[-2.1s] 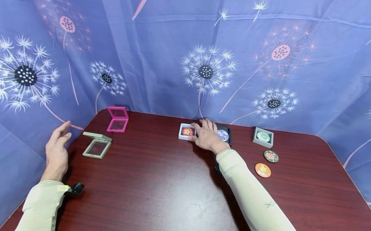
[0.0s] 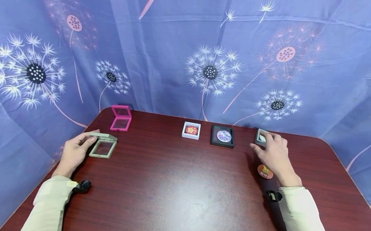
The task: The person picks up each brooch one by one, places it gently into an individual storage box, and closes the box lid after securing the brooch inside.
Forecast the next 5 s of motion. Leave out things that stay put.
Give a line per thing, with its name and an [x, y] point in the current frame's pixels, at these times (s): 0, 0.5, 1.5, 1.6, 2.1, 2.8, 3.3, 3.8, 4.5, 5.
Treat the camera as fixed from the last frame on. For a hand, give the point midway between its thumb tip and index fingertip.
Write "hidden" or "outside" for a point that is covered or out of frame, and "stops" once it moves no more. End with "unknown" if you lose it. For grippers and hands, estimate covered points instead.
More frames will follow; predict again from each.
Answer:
light green hinged display box: [104, 146] [109, 145] [127, 146] [129, 146] [136, 146] [149, 148] [163, 150] stops
round green floral brooch: hidden hidden [272, 156] [272, 156] [272, 156] [272, 156] [272, 155] [272, 154] [262, 148] [243, 145]
left hand: [99, 135] [104, 135] [119, 138] [121, 139] [129, 141] [141, 143] [159, 146] [161, 150] stops
right hand: [258, 139] [271, 147] [276, 158] [276, 158] [277, 158] [278, 159] [278, 159] [278, 158] [265, 152] [246, 148]

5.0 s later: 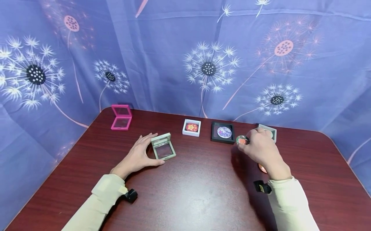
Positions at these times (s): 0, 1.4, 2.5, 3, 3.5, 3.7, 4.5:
round green floral brooch: [242, 141] [185, 147] [165, 149] stops
right hand: [246, 144] [188, 149] [167, 149] [166, 149] [168, 141] [169, 134] [169, 136]

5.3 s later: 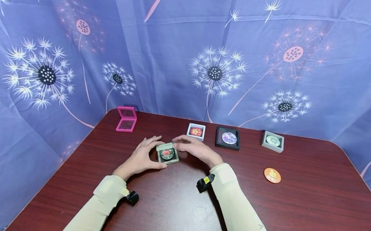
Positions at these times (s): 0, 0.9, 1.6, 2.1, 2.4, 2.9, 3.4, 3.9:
right hand: [175, 143] [176, 150] [177, 152] [176, 153] [176, 153] [173, 153] [173, 154] [178, 155]

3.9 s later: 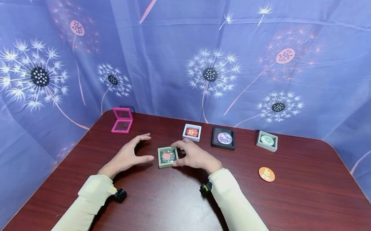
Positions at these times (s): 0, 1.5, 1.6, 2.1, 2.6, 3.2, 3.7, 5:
light green hinged display box: [168, 157] [203, 157] [206, 157] [218, 157] [228, 158] [238, 159] [241, 160] [241, 159]
pink hinged display box: [122, 121] [122, 121] [123, 120] [123, 122] [125, 124] [125, 127] [127, 127] [146, 137]
round green floral brooch: [168, 157] [203, 156] [206, 156] [218, 157] [228, 158] [238, 159] stops
left hand: [154, 147] [113, 113] [115, 112] [119, 116] [119, 118] [120, 122] [121, 122] [140, 131]
right hand: [174, 156] [209, 156] [212, 156] [225, 158] [233, 158] [243, 160] [250, 160] [269, 174]

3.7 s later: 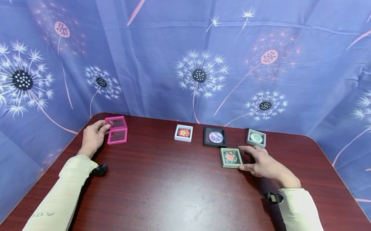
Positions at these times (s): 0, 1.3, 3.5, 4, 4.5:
pink hinged display box: [117, 130] [138, 139] [163, 153] stops
round orange brooch: hidden [256, 169] [254, 167] [248, 158] [220, 156]
left hand: [111, 125] [131, 133] [159, 161] stops
right hand: [240, 158] [259, 170] [258, 168] [252, 162] [223, 158]

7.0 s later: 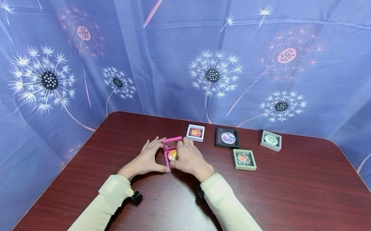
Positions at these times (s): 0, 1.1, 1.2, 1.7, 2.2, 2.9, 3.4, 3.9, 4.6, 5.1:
right hand: [177, 155] [181, 142] [181, 141] [180, 141] [182, 147] [182, 153] stops

